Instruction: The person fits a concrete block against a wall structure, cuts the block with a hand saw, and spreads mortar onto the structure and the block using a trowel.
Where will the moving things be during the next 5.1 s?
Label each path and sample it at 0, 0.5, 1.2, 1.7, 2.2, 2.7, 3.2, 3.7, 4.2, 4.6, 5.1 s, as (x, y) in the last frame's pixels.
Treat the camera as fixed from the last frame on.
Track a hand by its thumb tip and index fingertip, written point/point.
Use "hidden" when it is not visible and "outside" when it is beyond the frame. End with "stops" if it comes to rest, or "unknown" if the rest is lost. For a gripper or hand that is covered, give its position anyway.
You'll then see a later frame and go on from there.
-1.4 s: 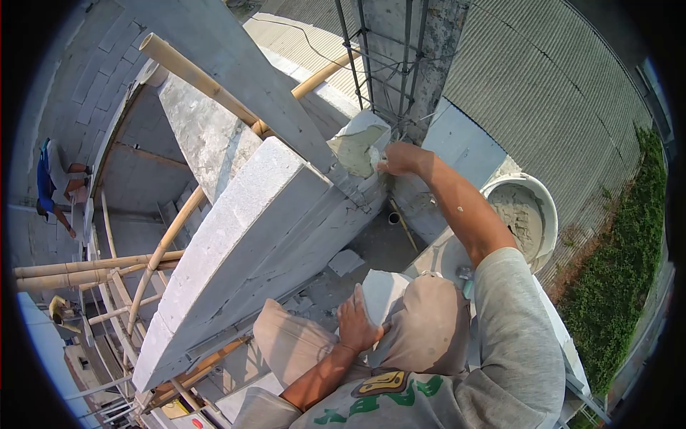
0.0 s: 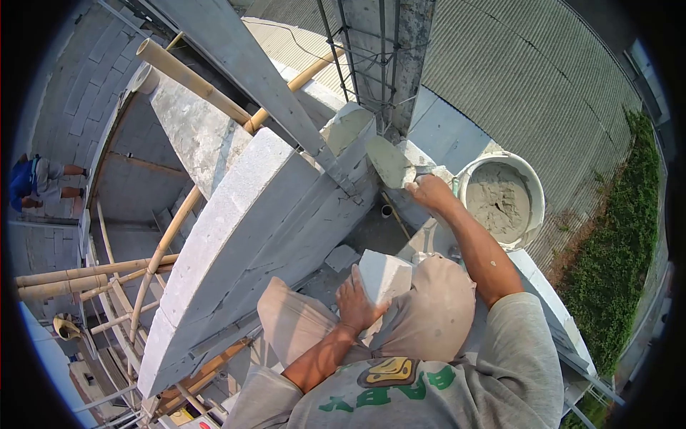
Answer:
white concrete block: (384, 279) (383, 286) (381, 285) (382, 284) (378, 283) (376, 278) (366, 284) (367, 284) (367, 281) (373, 279) (388, 274)
mortar-covered trowel: (397, 168) (522, 198) (508, 203) (507, 214) (467, 123) (332, 76) (299, 121) (273, 102) (283, 65) (374, 109) (474, 202)
left hand: (387, 303)/(352, 267) (385, 304)/(350, 267) (385, 302)/(349, 266) (384, 301)/(348, 264) (385, 302)/(348, 265) (385, 301)/(350, 266) (392, 292)/(350, 262) (389, 288)/(349, 261) (386, 299)/(352, 261) (384, 297)/(349, 262) (365, 272)/(370, 271)
right hand: (407, 187)/(419, 188) (543, 221)/(547, 217) (512, 243)/(519, 235) (507, 249)/(506, 252) (512, 178)/(507, 169) (354, 78)/(355, 70) (305, 107)/(304, 96) (285, 70)/(282, 64) (334, 68)/(352, 70) (398, 138)/(413, 150) (497, 249)/(503, 247)

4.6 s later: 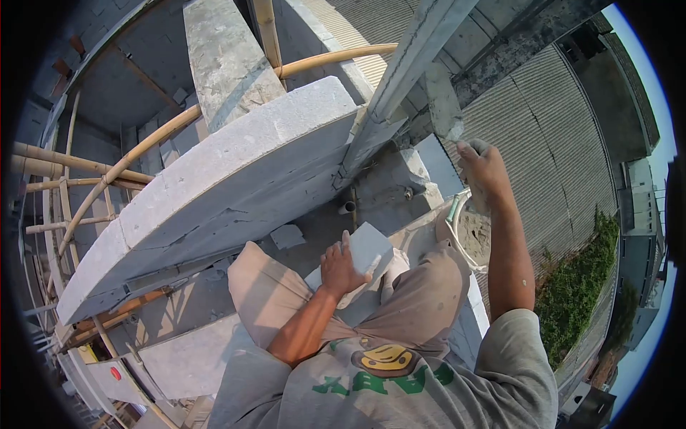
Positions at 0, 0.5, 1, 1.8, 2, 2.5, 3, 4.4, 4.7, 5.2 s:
white concrete block: (362, 257) (373, 257) (422, 219) (427, 221) (425, 219) (422, 225) (421, 222) (406, 226) stops
mortar-covered trowel: (448, 114) (479, 217) (478, 235) (454, 256) (479, 256) (445, 240) (468, 248) (441, 240) (426, 262) (494, 245)
left hand: (367, 278)/(344, 234) (356, 248)/(353, 250) (390, 224)/(410, 225) (394, 228)/(415, 229) (391, 224)/(412, 226) (392, 232)/(413, 234) (387, 228)/(410, 229) (377, 230)/(396, 234) (376, 228)/(394, 231) (369, 228)/(391, 230)
right hand: (459, 144)/(460, 158) (489, 258)/(490, 259) (467, 260)/(480, 253) (455, 282)/(465, 271) (473, 288)/(482, 281) (468, 264)/(468, 271) (489, 273)/(484, 290) (461, 269)/(464, 276) (452, 286)/(459, 289) (499, 270)/(503, 280)

